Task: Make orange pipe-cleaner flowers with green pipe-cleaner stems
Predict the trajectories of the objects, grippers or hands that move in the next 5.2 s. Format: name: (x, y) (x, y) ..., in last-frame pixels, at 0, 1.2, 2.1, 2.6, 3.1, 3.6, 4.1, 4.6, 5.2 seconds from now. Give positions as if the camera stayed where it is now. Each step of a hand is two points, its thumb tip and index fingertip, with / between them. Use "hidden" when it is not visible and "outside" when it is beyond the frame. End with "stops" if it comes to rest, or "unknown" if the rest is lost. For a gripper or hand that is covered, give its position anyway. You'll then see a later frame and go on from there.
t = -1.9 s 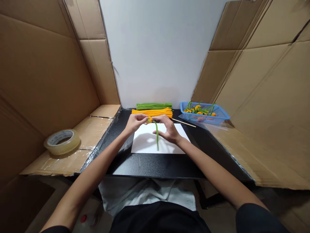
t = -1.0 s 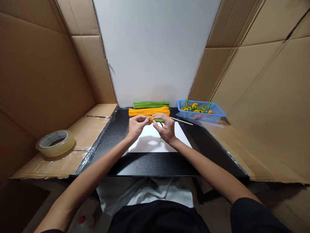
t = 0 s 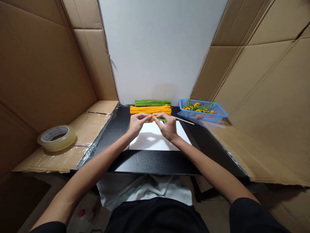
orange pipe-cleaner flower with green stem: (154, 118) (153, 121) (152, 122) (145, 124) (142, 125) (142, 124) (143, 125) (143, 124) (151, 122)
left hand: (153, 116)/(151, 116) (154, 119)/(154, 120) (154, 119)/(151, 119) (147, 109)/(147, 122) (141, 106)/(142, 125) (143, 107)/(143, 123) (142, 107)/(143, 125) (140, 106)/(143, 124) (154, 116)/(152, 121)
right hand: (153, 117)/(154, 120) (153, 119)/(153, 119) (152, 121)/(150, 122) (149, 122)/(149, 122) (145, 125)/(146, 126) (145, 124)/(145, 124) (144, 126)/(144, 127) (143, 126)/(145, 127) (152, 121)/(151, 124)

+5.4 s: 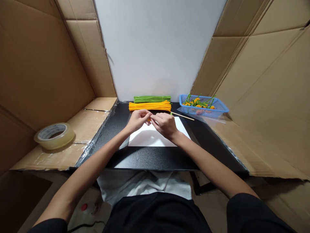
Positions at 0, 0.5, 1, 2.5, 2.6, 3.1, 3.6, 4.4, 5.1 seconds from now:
left hand: (154, 114)/(153, 117) (154, 113)/(152, 112) (153, 115)/(151, 119) (153, 117)/(152, 112) (152, 115)/(150, 111) (154, 119)/(153, 113) (154, 115)/(151, 113) (154, 117)/(153, 114) (153, 112)/(151, 112)
right hand: (151, 118)/(151, 121) (151, 118)/(153, 120) (152, 118)/(150, 119) (153, 116)/(154, 107) (153, 117)/(153, 107) (157, 114)/(155, 114) (155, 117)/(152, 119) (155, 115)/(156, 114) (152, 116)/(151, 117)

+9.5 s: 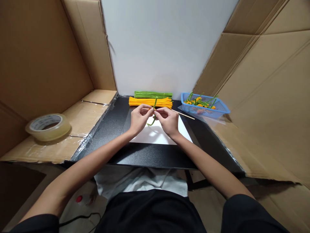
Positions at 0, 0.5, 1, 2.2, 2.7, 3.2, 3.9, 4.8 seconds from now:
left hand: (155, 109)/(152, 110) (154, 111)/(153, 110) (158, 117)/(155, 109) (157, 115)/(155, 112) (157, 115)/(156, 111) (158, 116)/(159, 112) (156, 111)/(153, 111) (158, 110)/(156, 110)
right hand: (153, 112)/(155, 112) (154, 110)/(155, 108) (156, 110)/(156, 108) (156, 113)/(155, 110) (159, 112)/(155, 113) (159, 113)/(155, 114) (157, 115)/(153, 114) (160, 115)/(155, 113)

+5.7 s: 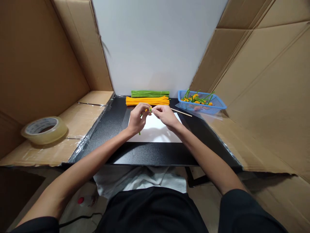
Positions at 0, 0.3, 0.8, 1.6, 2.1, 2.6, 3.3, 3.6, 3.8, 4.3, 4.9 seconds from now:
left hand: (150, 110)/(150, 112) (151, 110)/(150, 111) (152, 111)/(150, 111) (150, 110)/(145, 110) (148, 108)/(145, 107) (150, 111)/(150, 110) (153, 113)/(151, 109) (153, 114)/(150, 108) (153, 114)/(150, 108) (153, 117)/(152, 111) (152, 114)/(151, 112)
right hand: (148, 107)/(154, 115) (149, 106)/(154, 114) (152, 109)/(152, 112) (145, 119)/(147, 117) (146, 122)/(147, 120) (150, 116)/(151, 117) (154, 112)/(154, 112) (152, 112)/(154, 112) (152, 112)/(153, 105) (153, 111)/(154, 110) (153, 109)/(156, 109)

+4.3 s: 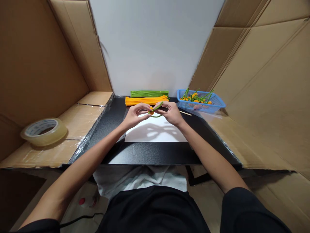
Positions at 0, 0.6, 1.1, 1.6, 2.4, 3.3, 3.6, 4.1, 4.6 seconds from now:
left hand: (152, 116)/(151, 111) (151, 114)/(150, 112) (146, 110)/(149, 113) (151, 113)/(152, 112) (153, 111)/(149, 111) (152, 110)/(149, 111) (152, 110)/(148, 110) stops

